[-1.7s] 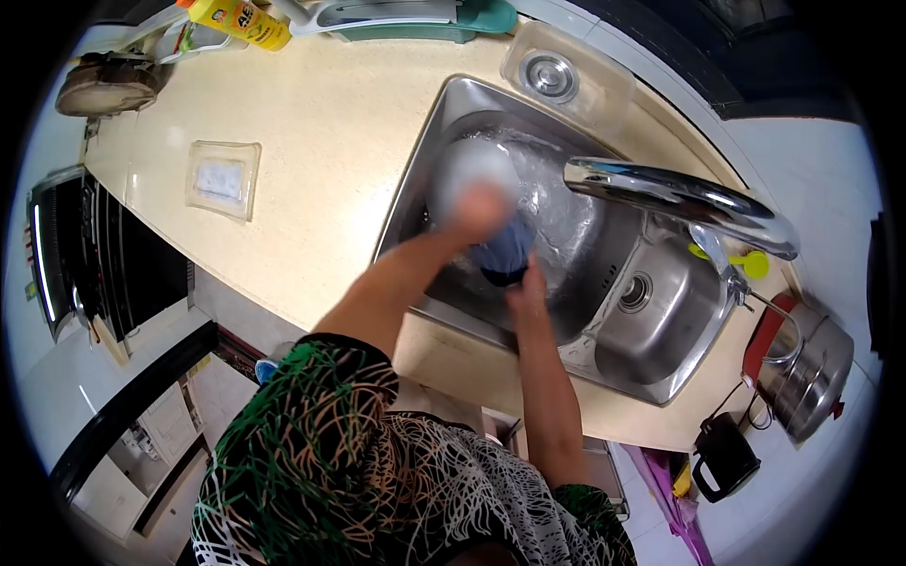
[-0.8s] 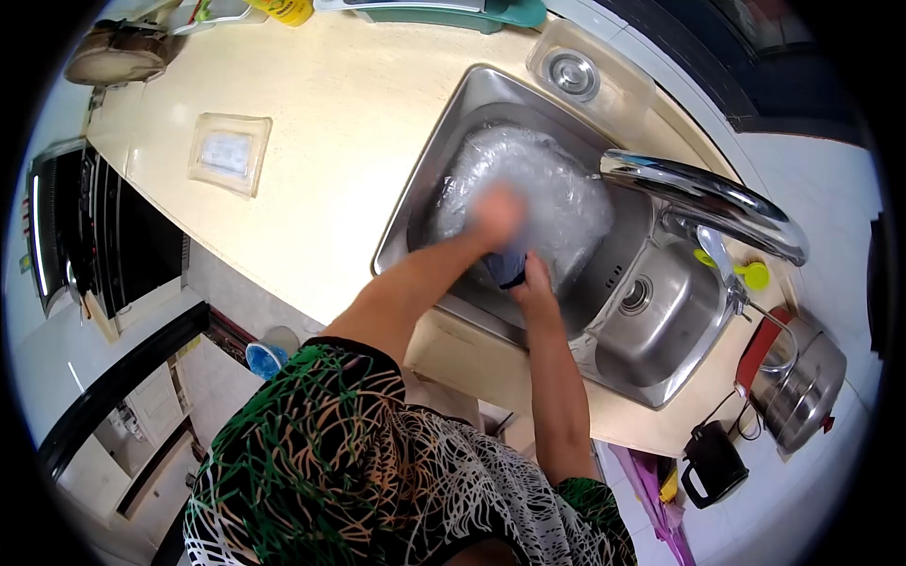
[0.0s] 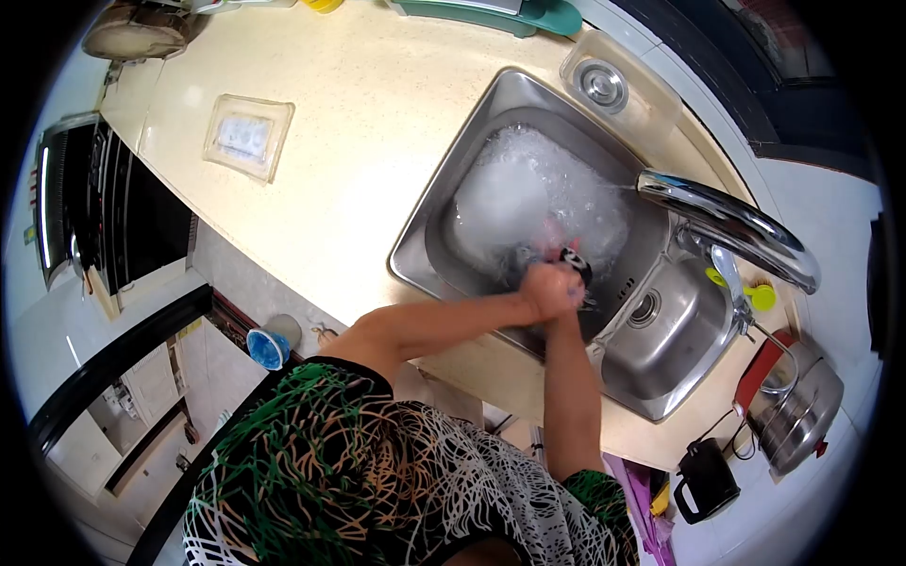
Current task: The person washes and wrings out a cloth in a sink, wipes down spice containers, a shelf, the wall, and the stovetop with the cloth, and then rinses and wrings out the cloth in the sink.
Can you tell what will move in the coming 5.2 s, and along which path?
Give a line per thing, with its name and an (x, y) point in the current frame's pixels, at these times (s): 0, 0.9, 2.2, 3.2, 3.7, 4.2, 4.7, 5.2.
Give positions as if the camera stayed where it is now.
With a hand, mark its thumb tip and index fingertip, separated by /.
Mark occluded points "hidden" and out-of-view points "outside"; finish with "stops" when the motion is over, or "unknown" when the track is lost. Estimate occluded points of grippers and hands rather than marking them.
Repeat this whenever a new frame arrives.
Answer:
blue and grey cloth: (569, 269) (544, 239) (533, 268) (531, 267) (531, 266) (530, 266) (530, 265) (307, 291)
left hand: (580, 290)/(571, 287) (537, 238)/(544, 198) (539, 232)/(540, 235) (558, 254)/(569, 240) (527, 227)/(523, 220) (518, 224)/(515, 214) (545, 223)/(522, 219) (266, 292)/(266, 263)
right hand: (570, 244)/(544, 233) (566, 248)/(573, 251) (574, 247)/(521, 245) (498, 278)/(505, 277) (493, 248)/(502, 243) (484, 237)/(499, 228) (495, 273)/(534, 253) (334, 276)/(337, 251)

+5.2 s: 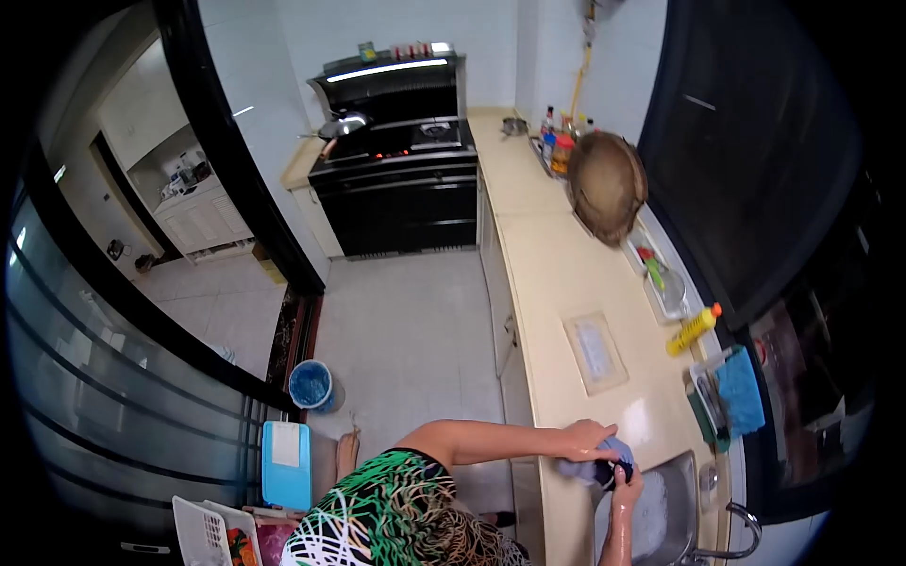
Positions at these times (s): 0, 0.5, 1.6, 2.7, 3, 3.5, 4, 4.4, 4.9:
blue and grey cloth: (600, 463) (471, 368) (441, 215) (428, 53) (449, 32) (434, 45) (423, 42) (406, 44) (421, 45)
left hand: (613, 448)/(608, 435) (447, 344)/(448, 341) (431, 159)/(442, 163) (403, 70)/(404, 64) (400, 50)/(380, 43) (397, 50)/(386, 44) stops
right hand: (615, 469)/(622, 461) (490, 393)/(503, 383) (446, 196)/(435, 206) (430, 39)/(428, 37) (441, 30)/(441, 28) (428, 43)/(427, 43) (413, 43)/(411, 42) (393, 46)/(392, 47) (413, 41)/(414, 44)

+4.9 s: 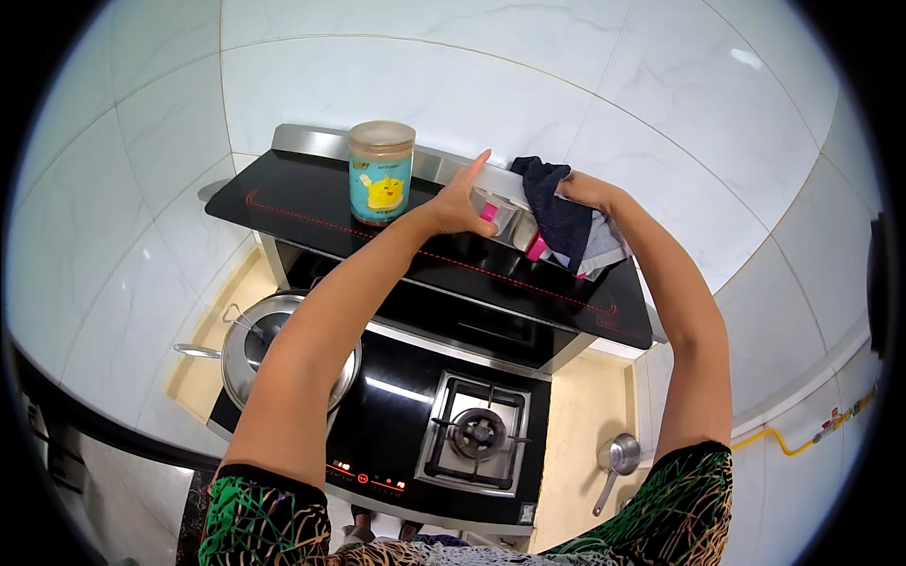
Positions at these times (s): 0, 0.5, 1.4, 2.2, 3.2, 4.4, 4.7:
blue and grey cloth: (566, 215) (601, 235) (610, 290) (451, 245) (446, 219) (628, 353) (613, 323)
clear spice box with three pink handles: (529, 226) (534, 220) (544, 219) (548, 221) (532, 213) (536, 215) (537, 224)
left hand: (493, 232)/(489, 154) (492, 230)/(489, 157) (499, 237)/(476, 150) (427, 175)/(452, 182) (487, 202)/(472, 196) (476, 229)/(518, 156) (473, 238)/(509, 176)
right hand: (552, 191)/(549, 194) (609, 221)/(596, 219) (618, 293)/(613, 282) (613, 189)/(611, 179) (594, 203)/(587, 195) (644, 332)/(658, 305) (632, 292)/(616, 279)

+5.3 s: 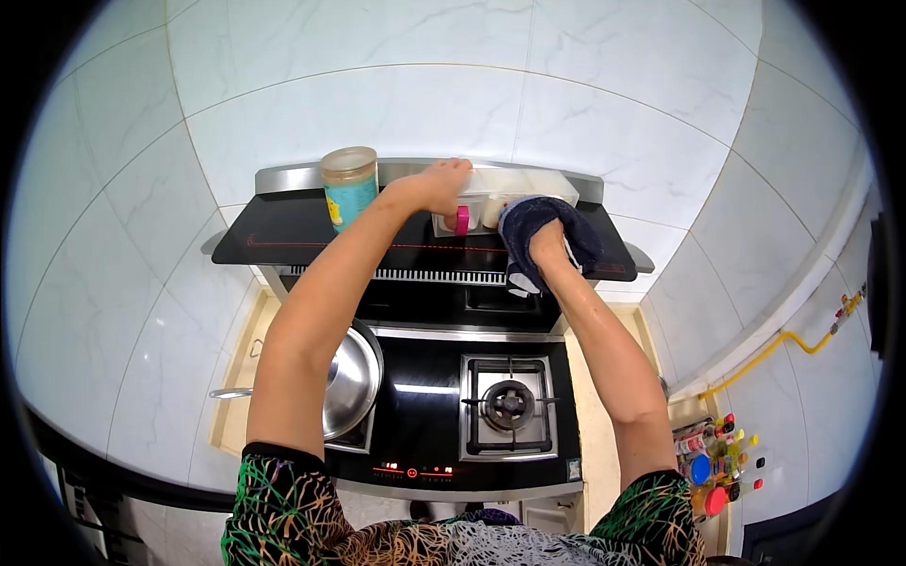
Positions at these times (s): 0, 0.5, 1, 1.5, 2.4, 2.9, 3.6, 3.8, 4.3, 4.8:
blue and grey cloth: (541, 235) (559, 259) (579, 238) (588, 253) (585, 240) (588, 234) (593, 234) (595, 232) (593, 231) (596, 240)
left hand: (449, 226)/(468, 169) (447, 224)/(466, 169) (444, 226)/(466, 169) (445, 229)/(466, 159) (542, 210)/(542, 205) (556, 195)/(563, 168) (562, 196)/(565, 158) (563, 193)/(575, 157) (559, 191)/(585, 145) (576, 207)/(589, 154)
right hand: (515, 216)/(509, 213) (572, 230)/(566, 219) (557, 213)/(561, 220) (567, 233)/(569, 228) (574, 214)/(577, 216) (598, 202)/(576, 199) (584, 205)/(586, 196) (612, 200)/(592, 193) (577, 211)/(580, 208) (601, 201)/(591, 203)

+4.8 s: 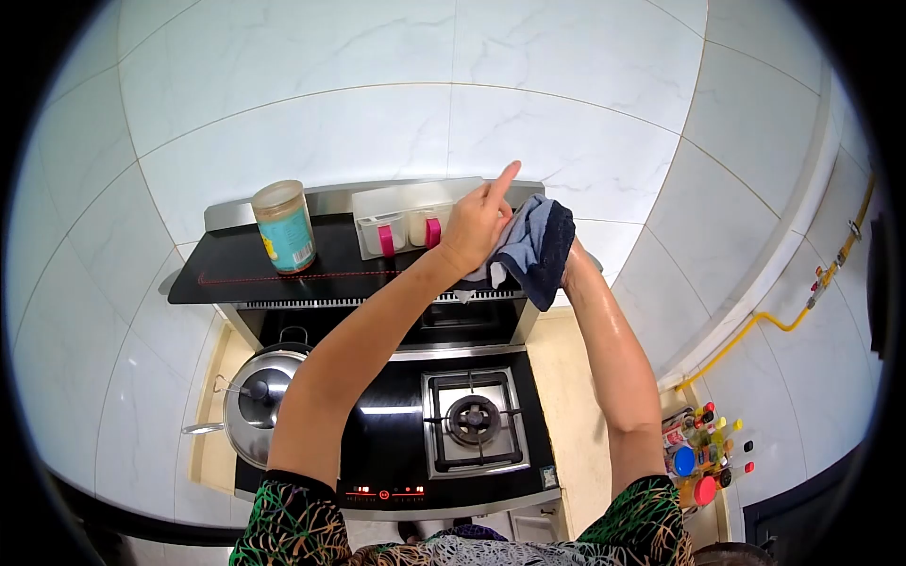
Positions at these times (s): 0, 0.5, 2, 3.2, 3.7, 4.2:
blue and grey cloth: (532, 249) (525, 258) (530, 267) (513, 254) (490, 269) (494, 254)
left hand: (506, 218)/(512, 162) (492, 225)/(495, 178) (506, 218)/(513, 206) (444, 197)/(430, 188) (448, 238)/(441, 242) (426, 251)/(410, 215)
right hand: (534, 208)/(524, 212) (533, 213)/(521, 216) (531, 226)/(523, 229) (508, 208)/(498, 214) (493, 223)/(480, 225) (470, 229)/(473, 226)

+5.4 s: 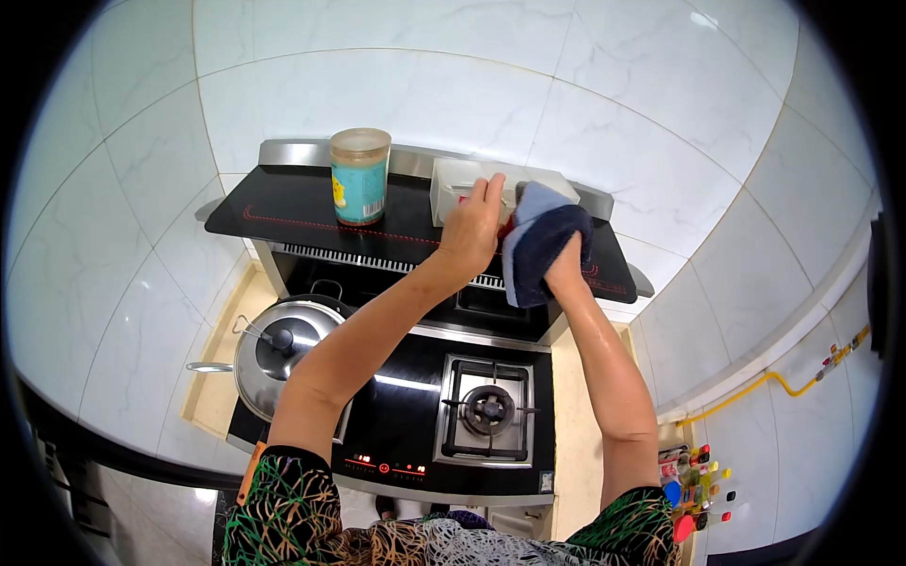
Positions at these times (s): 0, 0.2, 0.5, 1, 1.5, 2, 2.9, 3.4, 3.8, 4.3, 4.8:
blue and grey cloth: (541, 239) (575, 249) (594, 264) (577, 254) (532, 245) (508, 233) (617, 208) (536, 177) (436, 190) (603, 236) (621, 273)
clear spice box with three pink handles: (503, 200) (503, 201) (507, 199) (504, 193) (502, 191) (496, 188) (497, 169) (497, 87) (511, 96) (524, 155) (524, 201)
left hand: (497, 217)/(503, 183) (506, 218)/(503, 168) (509, 220)/(501, 151) (497, 200)/(500, 152) (450, 216)/(475, 148) (440, 207)/(454, 160) (468, 171)/(490, 136) (460, 88)/(488, 60) (477, 94)/(504, 63) (493, 156)/(522, 112) (497, 199)/(534, 151)
right hand: (520, 214)/(526, 199) (562, 221)/(571, 205) (586, 234)/(589, 220) (559, 222)/(558, 214) (509, 230)/(508, 214) (492, 229)/(489, 217) (601, 200)/(606, 189) (519, 180)/(524, 176) (443, 205)/(436, 200) (593, 234)/(598, 237) (610, 270)/(612, 260)

